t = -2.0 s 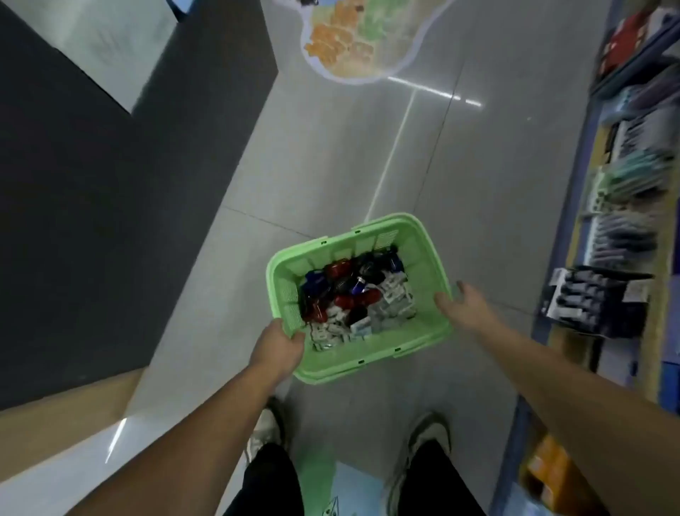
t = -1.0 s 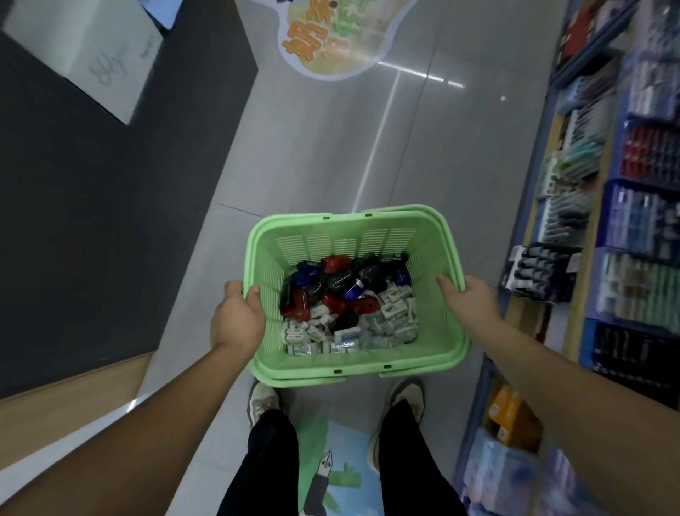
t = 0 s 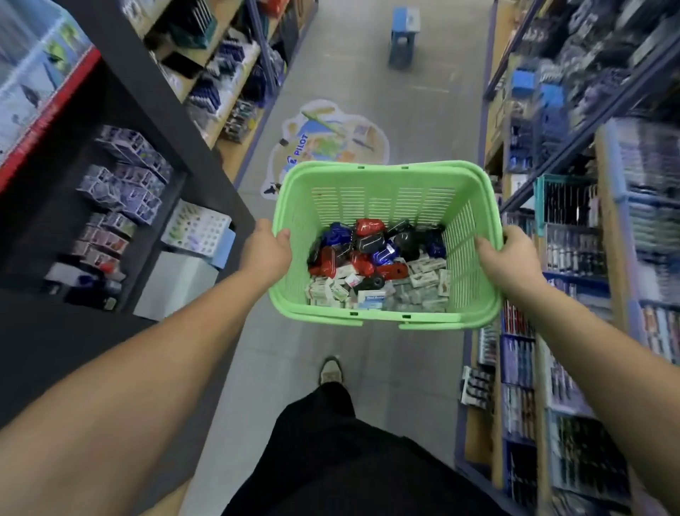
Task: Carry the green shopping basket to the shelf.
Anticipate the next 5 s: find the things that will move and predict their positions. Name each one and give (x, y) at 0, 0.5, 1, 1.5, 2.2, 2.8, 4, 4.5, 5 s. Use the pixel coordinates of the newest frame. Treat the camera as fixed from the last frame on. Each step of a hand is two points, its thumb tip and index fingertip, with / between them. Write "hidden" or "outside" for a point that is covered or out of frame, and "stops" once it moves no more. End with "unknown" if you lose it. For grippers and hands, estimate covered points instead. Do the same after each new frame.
green shopping basket: (386, 245) (400, 122) (406, 33) outside outside outside outside outside (333, 4)
left hand: (282, 229)/(270, 239) (316, 94)/(306, 112) (329, 20)/(321, 38) outside outside outside outside outside (318, 20)/(323, 28)
right hand: (477, 237)/(485, 241) (483, 112)/(485, 119) (470, 15)/(475, 24) outside outside outside outside outside outside

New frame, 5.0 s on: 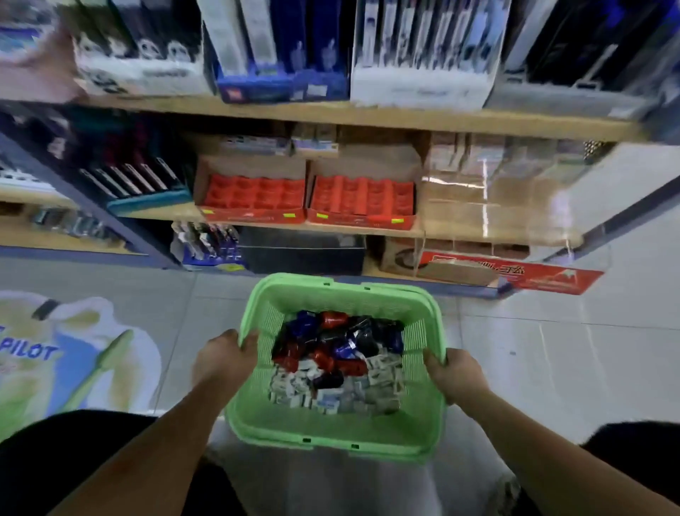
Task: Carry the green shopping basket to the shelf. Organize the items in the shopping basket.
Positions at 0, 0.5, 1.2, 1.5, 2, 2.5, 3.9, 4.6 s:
green shopping basket: (338, 365) (342, 376) (362, 401) (375, 415) stops
left hand: (253, 328)/(237, 349) (260, 338)/(245, 353) (278, 341)/(274, 325) (338, 379)/(319, 357) (350, 380)/(311, 346) (349, 380)/(316, 348) (342, 355)/(322, 345) (345, 355)/(336, 345)
right hand: (424, 351)/(432, 374) (427, 360)/(428, 367) (404, 361)/(410, 342) (364, 372)/(382, 340) (361, 373)/(391, 337) (357, 384)/(389, 336) (366, 359)/(381, 337) (368, 358)/(388, 352)

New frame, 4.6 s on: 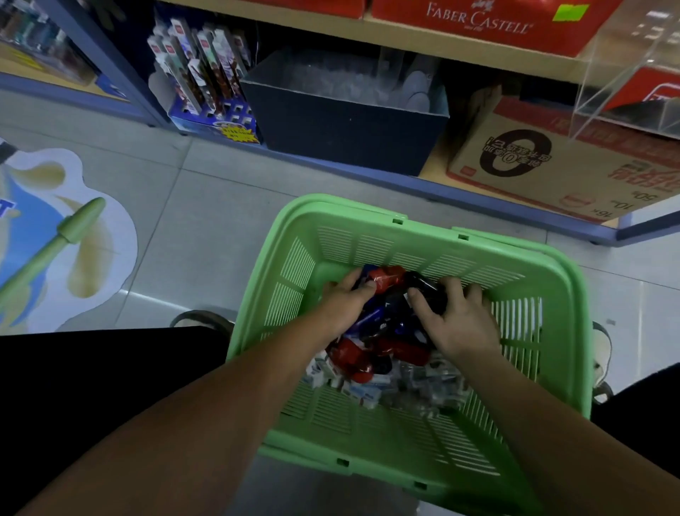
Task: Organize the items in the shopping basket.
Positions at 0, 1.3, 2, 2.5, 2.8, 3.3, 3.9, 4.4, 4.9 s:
left hand: (381, 279)/(366, 265) (335, 310)/(337, 324) (350, 322)/(327, 321) (378, 340)/(359, 329) (401, 351)/(385, 332) (478, 398)/(444, 335) (373, 350)/(342, 318) (373, 377)/(359, 360) (443, 427)/(444, 388)
right hand: (414, 290)/(440, 288) (418, 310)/(443, 311) (420, 315)/(452, 311) (420, 314)/(456, 310) (423, 313)/(463, 306) (436, 298)/(454, 303) (408, 338)/(423, 310) (432, 329)/(445, 309) (439, 321)/(445, 313)

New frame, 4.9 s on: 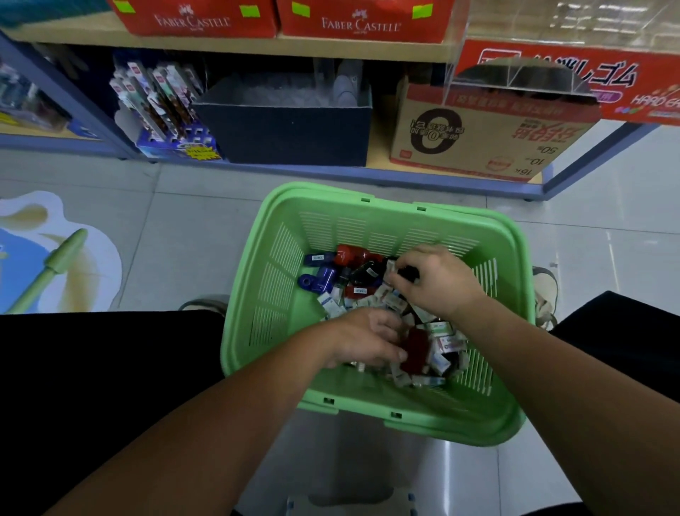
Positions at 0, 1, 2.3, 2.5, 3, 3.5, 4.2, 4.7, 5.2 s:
red pencil sharpener: (415, 351) (357, 349) stops
left hand: (404, 362)/(405, 334) (326, 330)/(318, 316) (348, 327)/(321, 335) (336, 301)/(331, 289) (339, 314)/(344, 283) (331, 361)/(336, 305) (321, 272)/(322, 247) (354, 307)/(338, 283) (339, 301)/(332, 291)
right hand: (390, 276)/(397, 271) (347, 334)/(353, 302) (364, 291)/(371, 284) (352, 296)/(352, 286) (345, 296)/(350, 266) (340, 302)/(331, 301) (374, 281)/(364, 272) (367, 294)/(363, 276) (348, 293)/(349, 281)

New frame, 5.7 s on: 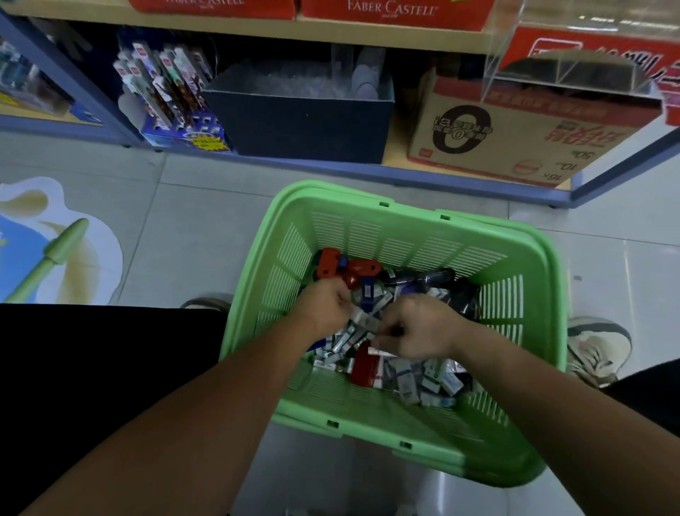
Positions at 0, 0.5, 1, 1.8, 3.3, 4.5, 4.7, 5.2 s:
red pencil sharpener: (364, 367) (364, 367) (364, 367) (364, 367) (367, 378) (401, 294) (393, 277) (351, 282)
left hand: (345, 304)/(346, 300) (377, 294)/(360, 297) (345, 277)/(350, 282) (311, 329)/(330, 306) (341, 378)/(343, 350) (379, 382)/(374, 322) (408, 377)/(396, 322) (336, 351)/(331, 340)
right hand: (372, 340)/(386, 346) (399, 311)/(419, 315) (396, 293)/(393, 272) (329, 339)/(325, 315) (365, 383)/(355, 361) (395, 306)/(400, 288) (393, 291)/(397, 276) (349, 287)/(357, 274)

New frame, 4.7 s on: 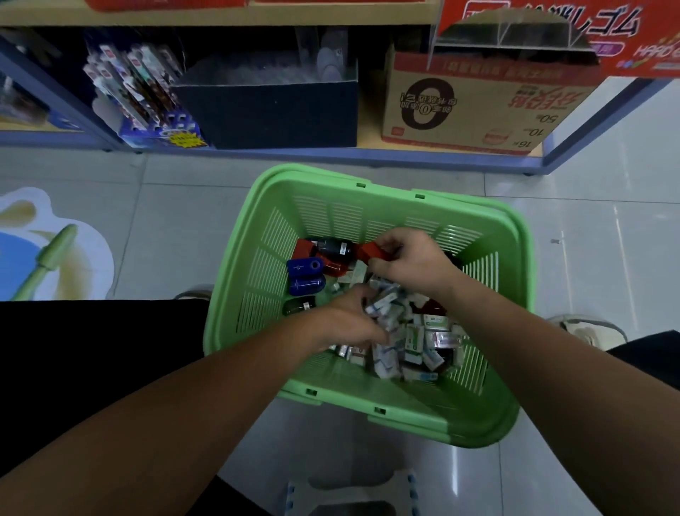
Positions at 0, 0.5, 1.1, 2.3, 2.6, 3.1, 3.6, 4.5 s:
red pencil sharpener: (370, 252) (332, 261) hidden hidden hidden hidden hidden hidden
blue pencil sharpener: hidden hidden (393, 266) (393, 266) (393, 266) (388, 265) (384, 265) (363, 282)
left hand: (390, 344)/(378, 295) (322, 328)/(318, 319) (350, 278)/(357, 274) (342, 266)/(349, 259) (369, 266)/(362, 246) (357, 282)/(359, 260) (309, 272)/(321, 254) (305, 293)/(318, 291)
right hand: (370, 265)/(373, 250) (329, 265)/(337, 253) (404, 270)/(408, 257) (385, 271)/(388, 253) (379, 273)/(398, 241) (381, 273)/(388, 255) (379, 277)/(376, 258) (355, 292)/(360, 279)

